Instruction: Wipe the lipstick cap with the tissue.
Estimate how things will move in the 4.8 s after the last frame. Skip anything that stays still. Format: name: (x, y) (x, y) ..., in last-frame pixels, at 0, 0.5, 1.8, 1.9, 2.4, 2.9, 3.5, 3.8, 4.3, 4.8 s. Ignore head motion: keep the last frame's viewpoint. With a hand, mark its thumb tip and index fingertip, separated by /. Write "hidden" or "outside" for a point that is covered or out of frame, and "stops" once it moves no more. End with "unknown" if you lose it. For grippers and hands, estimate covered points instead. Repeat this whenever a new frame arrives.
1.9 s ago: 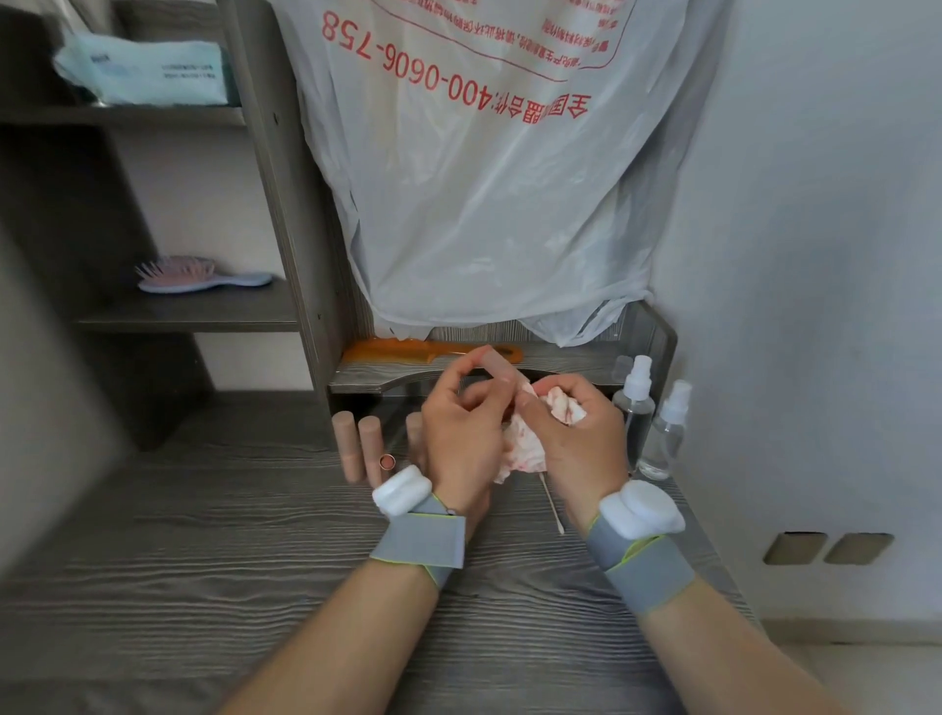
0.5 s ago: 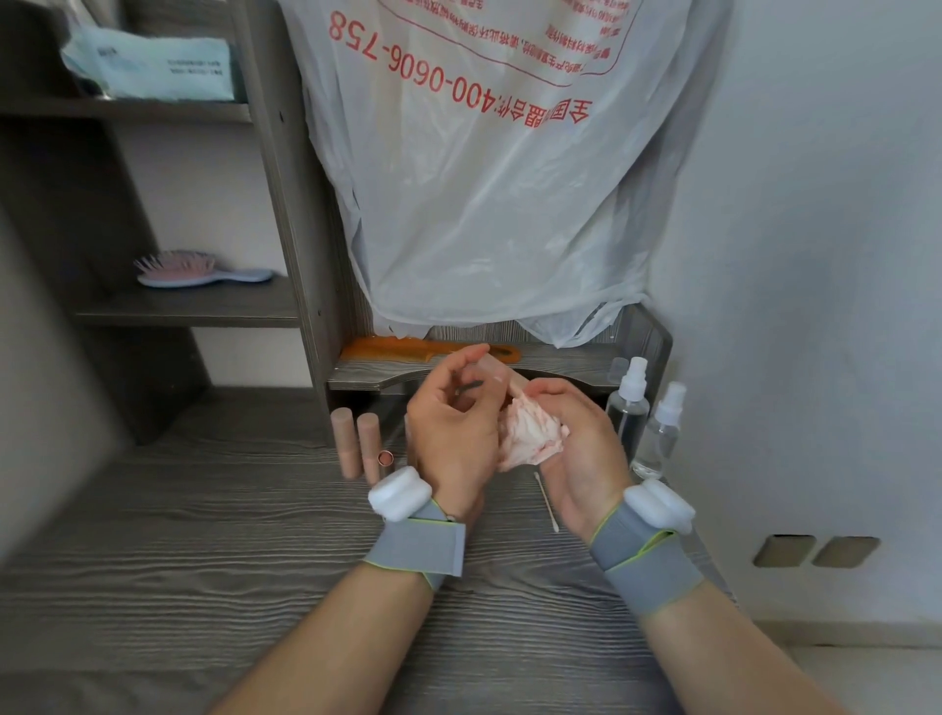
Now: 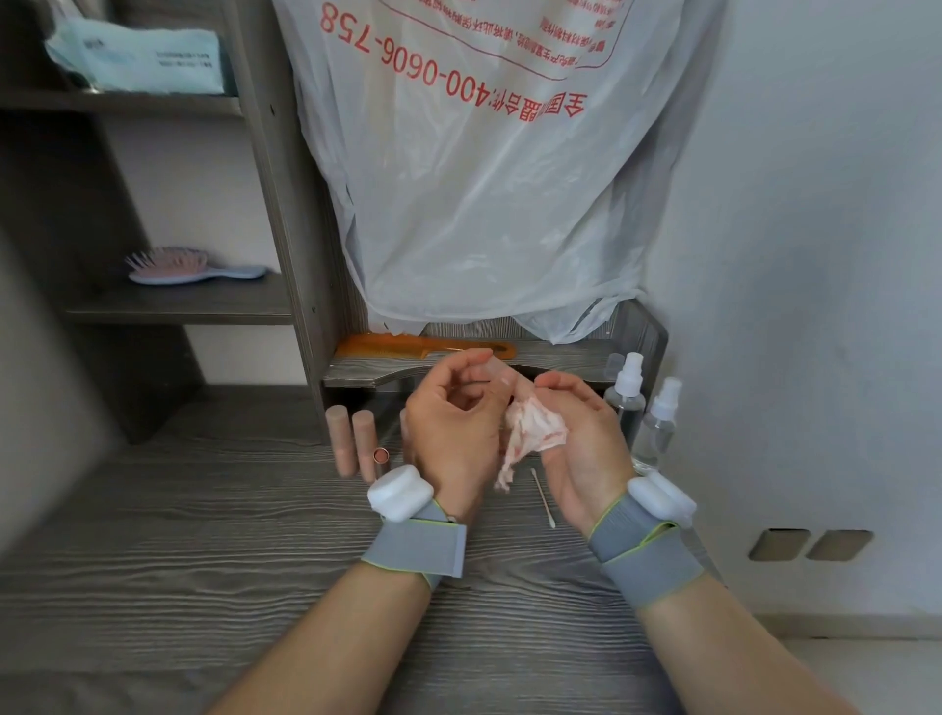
translucent pink lipstick cap: (505, 373) (504, 365) (485, 362) (484, 363) (485, 370) (483, 371) (492, 369) (475, 364) (487, 370) (493, 370)
left hand: (504, 378)/(492, 352) (512, 373)/(493, 353) (500, 368)/(483, 342) (500, 368)/(483, 343) (515, 368)/(482, 343) (498, 365)/(484, 347) (488, 379)/(475, 345) (495, 367)/(469, 348) (499, 379)/(481, 350) (497, 385)/(482, 356)
right hand: (532, 393)/(539, 386) (521, 396)/(542, 383) (513, 392)/(496, 400) (514, 394)/(495, 399) (508, 399)/(497, 395) (507, 400)/(503, 396) (504, 404)/(496, 394) (495, 417)/(483, 396) (498, 413)/(529, 405) (506, 411)/(535, 405)

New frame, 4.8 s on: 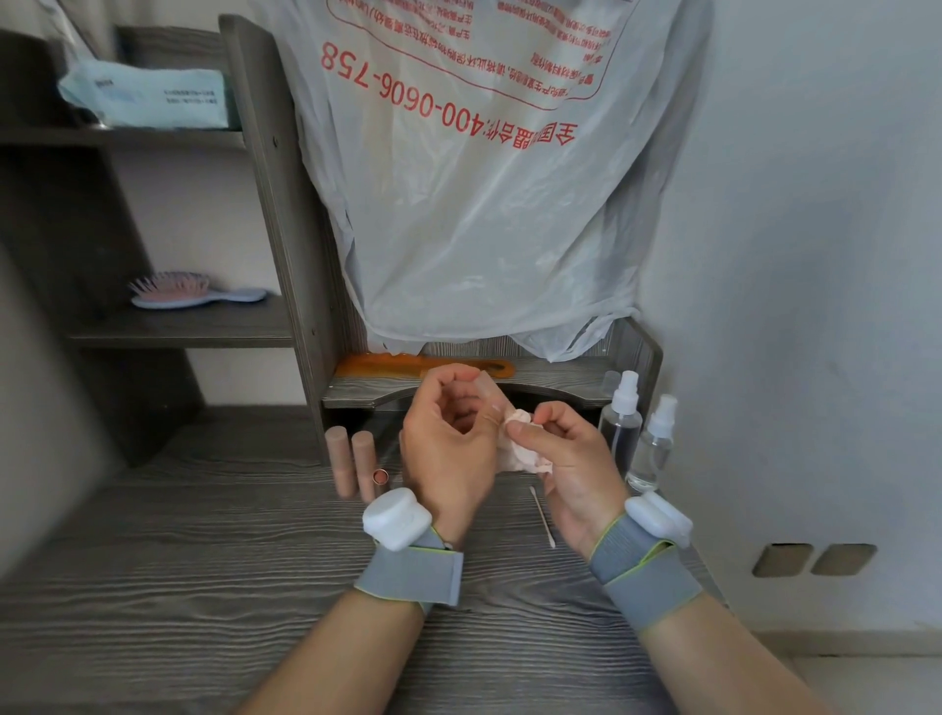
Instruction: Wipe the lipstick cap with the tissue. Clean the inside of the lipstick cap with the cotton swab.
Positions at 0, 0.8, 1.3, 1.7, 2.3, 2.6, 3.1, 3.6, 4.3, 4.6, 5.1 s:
translucent pink lipstick cap: (490, 391) (486, 393) (486, 396) (481, 392) (489, 398) (502, 401) (501, 432) (501, 463) (493, 462) (490, 456) (497, 454)
stained white tissue: (523, 445) (524, 446) (527, 446) (526, 444) (556, 475) (610, 518) (614, 518) (672, 530) stops
wooden cotton swab: (543, 516) (543, 516) (543, 516) (543, 516) (543, 516) (543, 516) (543, 516) (537, 506) (539, 464) (530, 468) (530, 480)
left hand: (494, 405)/(480, 377) (511, 402)/(480, 377) (510, 403)/(484, 378) (507, 393)/(483, 373) (492, 404)/(481, 361) (508, 407)/(489, 364) (517, 434)/(501, 403) (509, 461)/(490, 430) (494, 457)/(487, 440) (482, 446)/(477, 443) (486, 443)/(484, 431)
right hand: (504, 430)/(532, 425) (505, 433)/(534, 428) (506, 435)/(533, 428) (503, 433)/(531, 427) (569, 451)/(576, 429) (622, 478)/(618, 464) (605, 505)/(604, 490) (540, 507)/(557, 526) (553, 469)/(540, 458) (549, 481)/(535, 468) (541, 487)/(531, 483)

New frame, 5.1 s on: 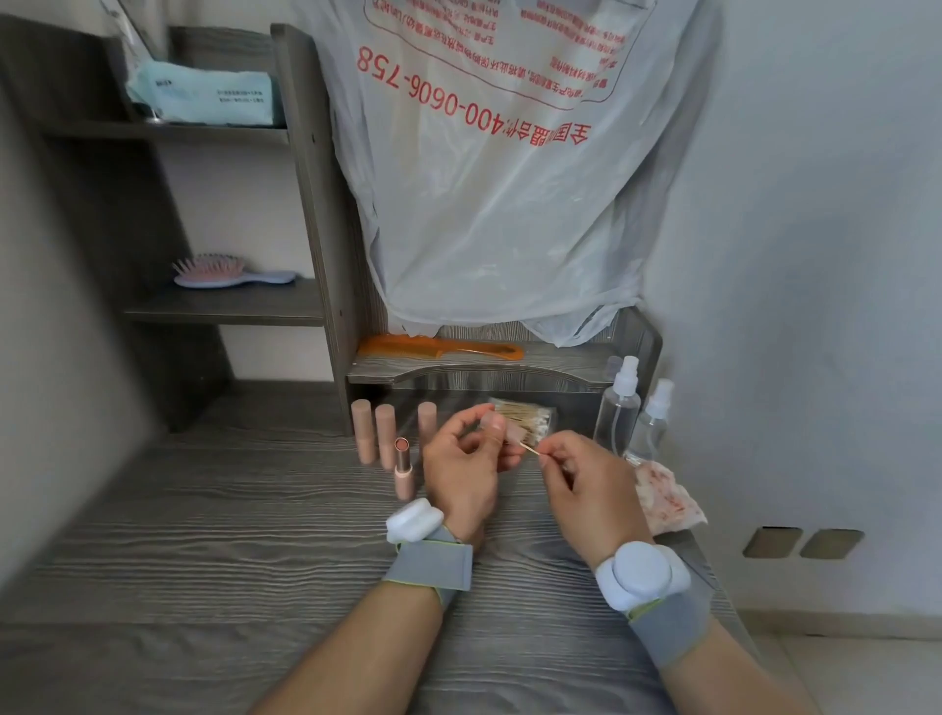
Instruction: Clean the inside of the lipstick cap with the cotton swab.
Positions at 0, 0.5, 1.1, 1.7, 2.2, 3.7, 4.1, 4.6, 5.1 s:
translucent pink lipstick cap: (505, 427) (499, 422) (508, 422) (508, 429) (501, 423) (498, 417) (498, 417) (487, 414) (488, 415)
wooden cotton swab: (534, 451) (521, 457) (531, 455) (521, 461) (517, 458) (517, 452) (516, 455) (509, 454) (518, 449)
left hand: (496, 417)/(493, 407) (503, 428)/(489, 395) (516, 429)/(498, 401) (516, 432)/(501, 405) (508, 428)/(490, 402) (500, 425)/(497, 413) (500, 424)/(497, 412) (485, 417)/(488, 410) (484, 414)/(488, 413)
right hand: (545, 458)/(536, 454) (528, 466)/(524, 463) (534, 461)/(535, 464) (520, 469)/(520, 467) stops

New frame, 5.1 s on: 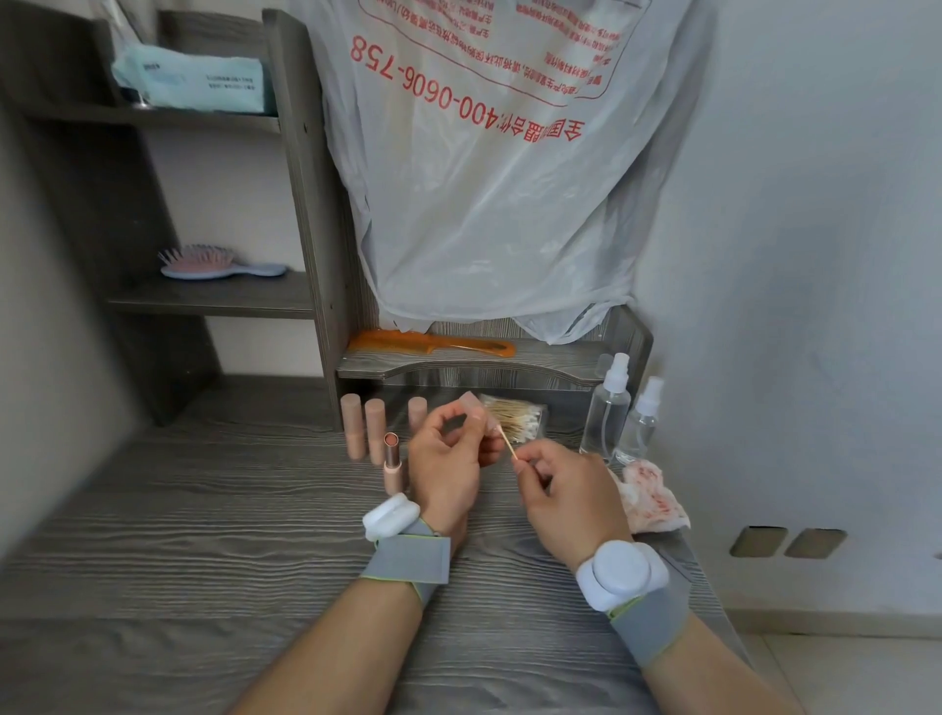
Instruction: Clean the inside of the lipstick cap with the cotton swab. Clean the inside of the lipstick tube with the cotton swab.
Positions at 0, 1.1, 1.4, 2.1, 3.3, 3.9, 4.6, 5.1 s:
translucent pink lipstick cap: (480, 411) (483, 412) (494, 432) (492, 455) stops
wooden cotton swab: (509, 445) (534, 451) (541, 447) (544, 437) (537, 444) (498, 456) stops
pink lipstick tube with metal sleeve: (393, 464) (393, 464) (393, 464) (393, 464) (444, 432) (468, 444) stops
left hand: (476, 410)/(480, 409) (484, 417)/(481, 407) (497, 436)/(490, 431) (494, 456)/(475, 423) (458, 438)/(452, 440) (490, 457)/(477, 451) (476, 458)/(473, 440) (477, 464)/(463, 442)
right hand: (516, 463)/(511, 466) (541, 465)/(541, 484) (546, 456)/(541, 468) (559, 452)/(541, 450) (551, 445)/(537, 449) (514, 462)/(505, 475) (515, 459)/(504, 467) (515, 459)/(502, 464)

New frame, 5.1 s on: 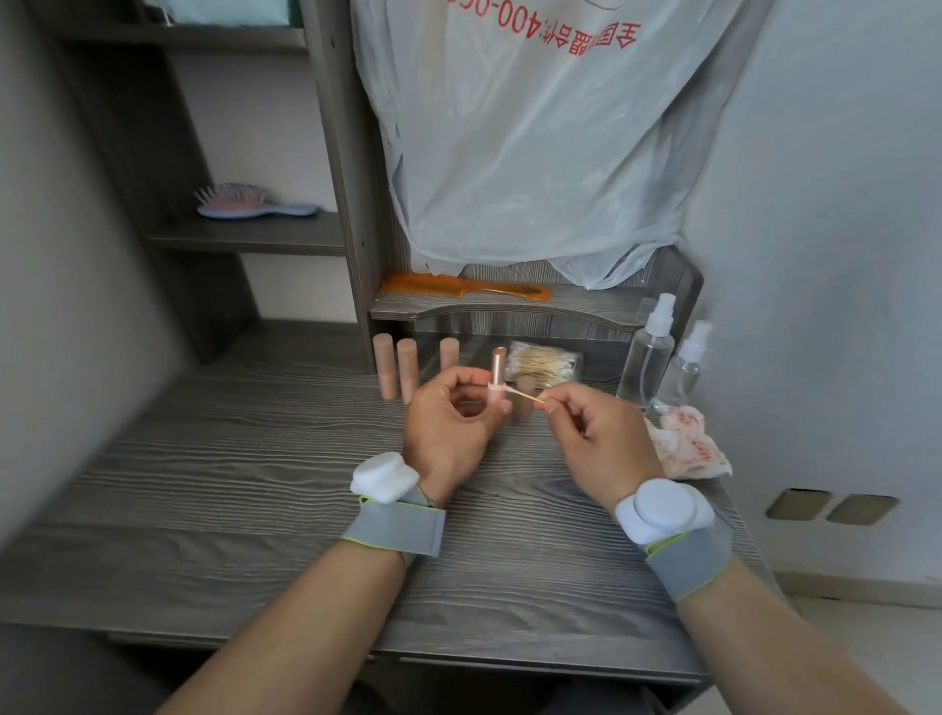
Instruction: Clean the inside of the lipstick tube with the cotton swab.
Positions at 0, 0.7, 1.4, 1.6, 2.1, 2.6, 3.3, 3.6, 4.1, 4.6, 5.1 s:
pink lipstick tube with metal sleeve: (496, 382) (491, 385) (494, 385) (498, 388) (499, 380) (495, 381) (501, 388) (495, 390) (502, 408) (497, 403) (503, 390)
left hand: (509, 406)/(495, 382) (512, 401)/(503, 379) (509, 401)/(499, 378) (516, 408)/(500, 391) (501, 395)/(504, 378) (506, 396)/(505, 375) (503, 401)/(490, 360) (507, 406)/(485, 362) (507, 419)/(500, 359) (504, 413)/(486, 357) (505, 401)/(487, 349)
right hand: (548, 401)/(535, 406) (543, 405)/(531, 409) (545, 402)/(532, 406) (540, 406)/(527, 409) (544, 402)/(531, 405) (543, 402)/(530, 406) (543, 406)/(531, 404) (542, 410)/(529, 409) (536, 412)/(523, 413) (532, 416)/(521, 417) (547, 405)/(534, 405)

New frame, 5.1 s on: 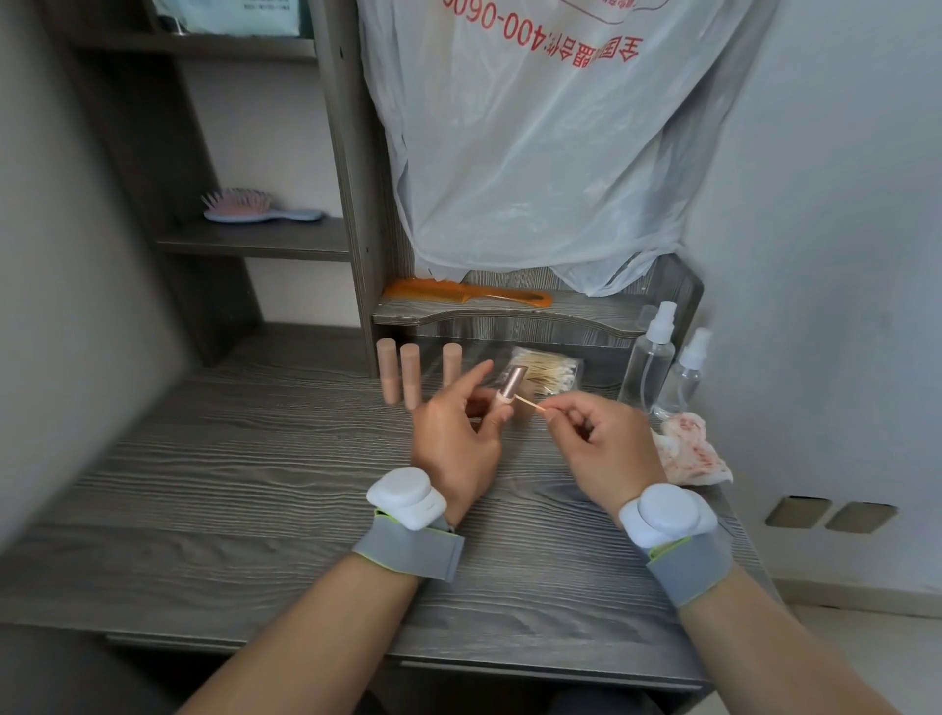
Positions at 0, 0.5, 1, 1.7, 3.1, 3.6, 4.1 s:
wooden cotton swab: (533, 404) (523, 408) (522, 414) (531, 399) (527, 407) (519, 446) (527, 450)
pink lipstick tube with metal sleeve: (505, 395) (501, 400) (505, 413) (501, 396) (494, 379) stops
left hand: (507, 406)/(489, 354) (509, 411)/(481, 352) (503, 426)/(499, 359) (506, 399)/(485, 356) (485, 388)/(499, 371) (492, 388)/(490, 368) (487, 384)/(484, 370)
right hand: (548, 410)/(536, 411) (545, 412)/(533, 412) (540, 418)/(529, 422) (545, 410)/(535, 410) (545, 416)/(540, 421) (529, 442)/(532, 449) (532, 383)/(536, 354)

